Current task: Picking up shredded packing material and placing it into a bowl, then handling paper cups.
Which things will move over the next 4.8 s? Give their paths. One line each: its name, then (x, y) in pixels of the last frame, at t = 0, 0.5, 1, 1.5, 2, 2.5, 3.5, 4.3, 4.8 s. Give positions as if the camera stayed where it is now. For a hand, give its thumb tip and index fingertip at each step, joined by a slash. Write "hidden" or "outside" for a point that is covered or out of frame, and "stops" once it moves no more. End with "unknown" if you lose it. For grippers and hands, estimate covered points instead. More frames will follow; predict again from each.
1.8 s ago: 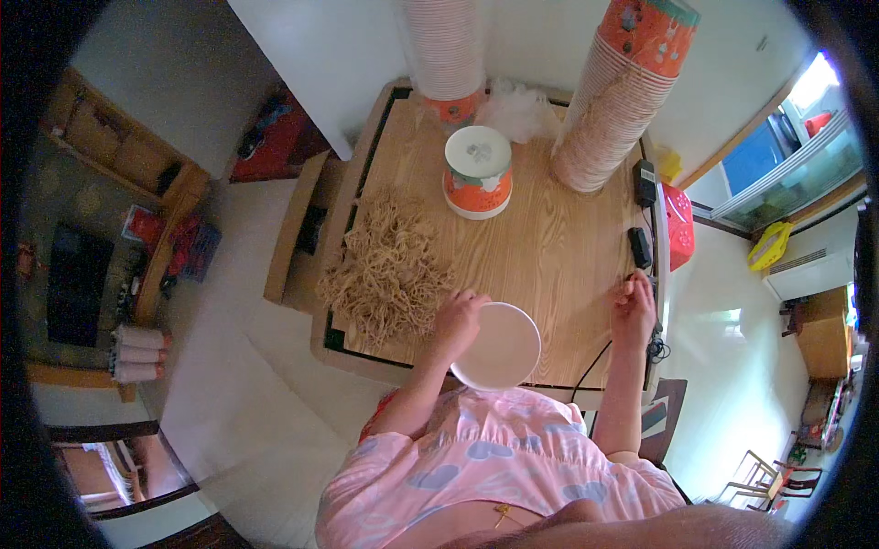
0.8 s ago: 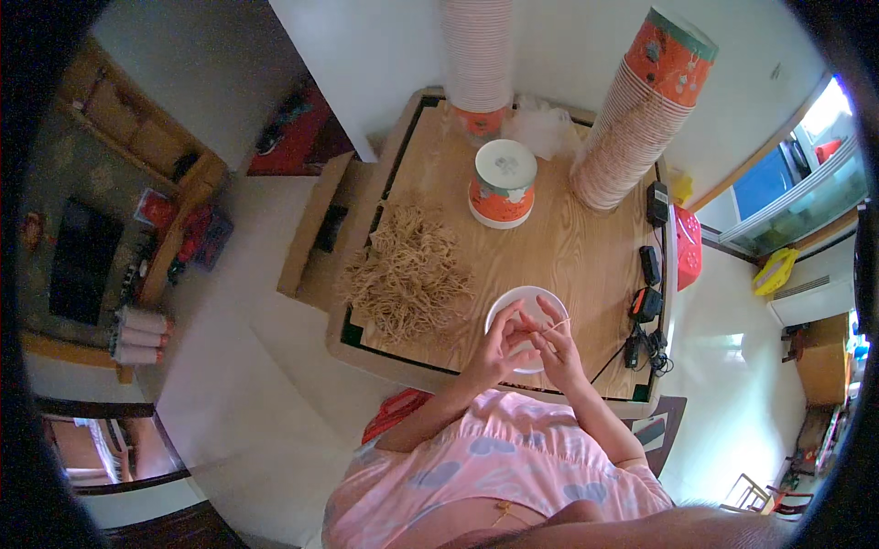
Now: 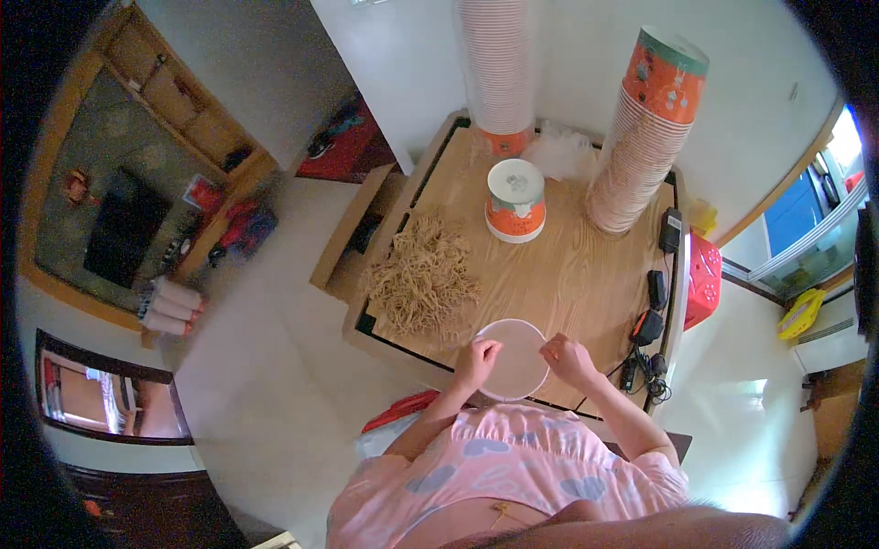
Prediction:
white paper bowl: (511, 358) (512, 358) (510, 352) (510, 352) (510, 352) (505, 363) (489, 364) stops
piece of tan twine: (522, 349) (525, 343) (505, 352) (520, 360) (520, 361) (509, 346) (515, 339) (517, 335) (517, 332)
left hand: (498, 347)/(497, 346) (516, 365)/(513, 330) (503, 358)/(502, 352) (516, 366)/(516, 366) (517, 370)/(514, 366) (506, 352)/(504, 353) (508, 340)/(509, 342) stops
right hand: (546, 351)/(544, 348) (526, 349)/(529, 343) (513, 351)/(518, 350) (528, 371)/(526, 352) (527, 363)/(534, 358) (526, 336)/(523, 321) (528, 352)/(527, 337) (533, 330)/(526, 327) (521, 329)/(517, 334)

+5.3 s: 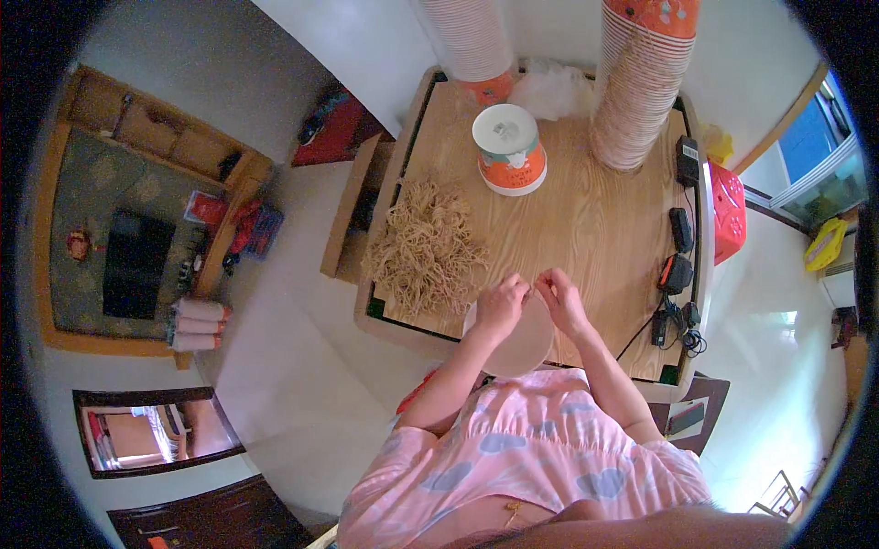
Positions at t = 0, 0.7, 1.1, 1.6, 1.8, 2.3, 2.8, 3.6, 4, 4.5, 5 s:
white paper bowl: (512, 334) (539, 349) (550, 350) stops
piece of tan twine: (532, 285) (529, 294) (528, 300) (527, 300) (523, 301) (523, 301) (516, 299) (518, 303) (520, 303) (519, 311) (526, 302)
left hand: (522, 298)/(526, 289) (522, 294)/(524, 294) (522, 298)/(526, 298) (522, 303)/(523, 300) (516, 301)/(518, 299) (515, 300)/(518, 300) (505, 290)/(509, 294) (509, 301)/(511, 298) (512, 302)/(513, 299) (510, 308)/(513, 308) (512, 293)/(521, 293)
right hand: (539, 285)/(543, 283) (536, 312)/(537, 300) (536, 311)/(537, 306) (535, 303)/(537, 302) (529, 305)/(534, 300) stops

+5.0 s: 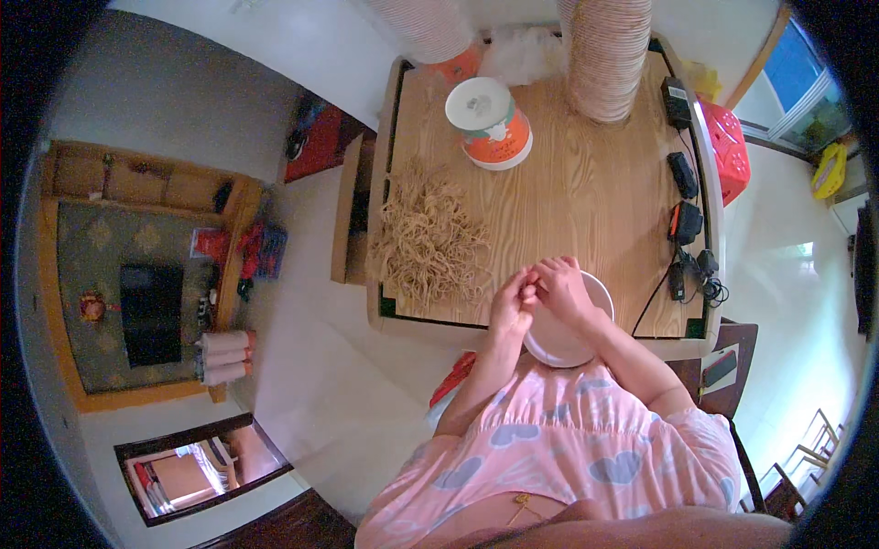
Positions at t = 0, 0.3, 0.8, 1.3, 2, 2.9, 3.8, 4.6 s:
left hand: (517, 270)/(525, 269) (518, 271)/(521, 268) (521, 276)/(520, 272) (522, 280)/(520, 274) (521, 285)/(522, 276) (522, 284)/(523, 279) stops

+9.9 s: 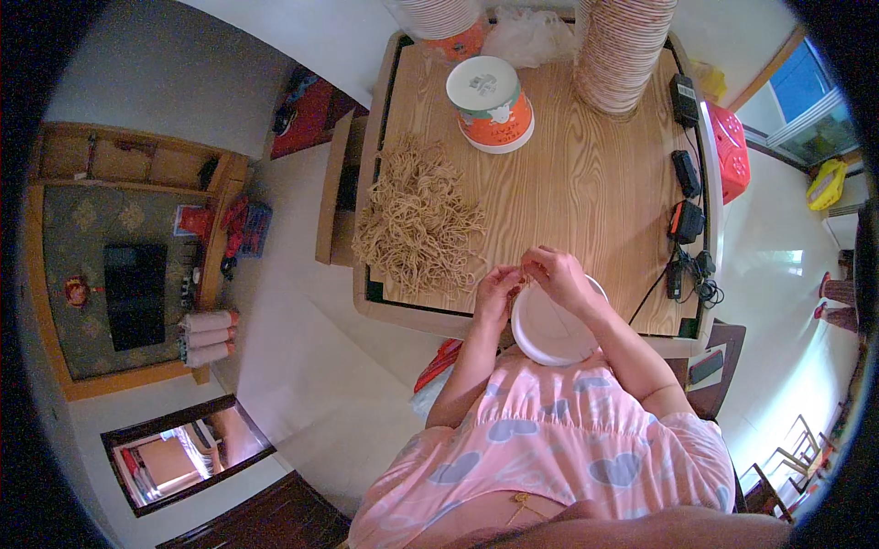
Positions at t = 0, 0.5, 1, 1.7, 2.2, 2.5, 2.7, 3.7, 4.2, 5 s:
right hand: (530, 266)/(531, 265) (532, 266)/(535, 262) (529, 273)/(531, 271) (529, 272)/(531, 270) (532, 279)/(537, 271) stops

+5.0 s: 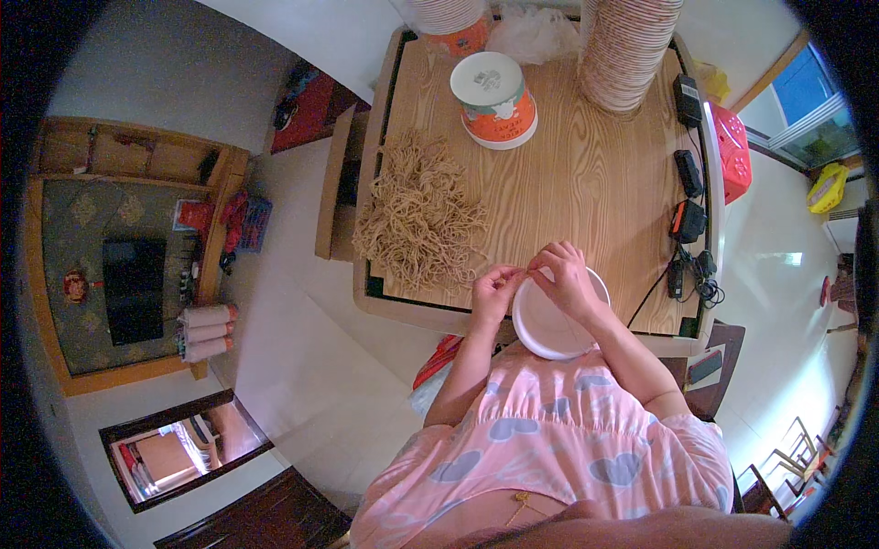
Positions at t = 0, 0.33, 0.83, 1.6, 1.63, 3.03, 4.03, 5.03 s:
left hand: (519, 275)/(519, 270) (517, 275)/(518, 271) (520, 275)/(519, 271) (520, 274)/(519, 270) (520, 274)/(519, 270) (513, 269)/(516, 264) (533, 289)/(514, 276) (532, 266)/(534, 265)

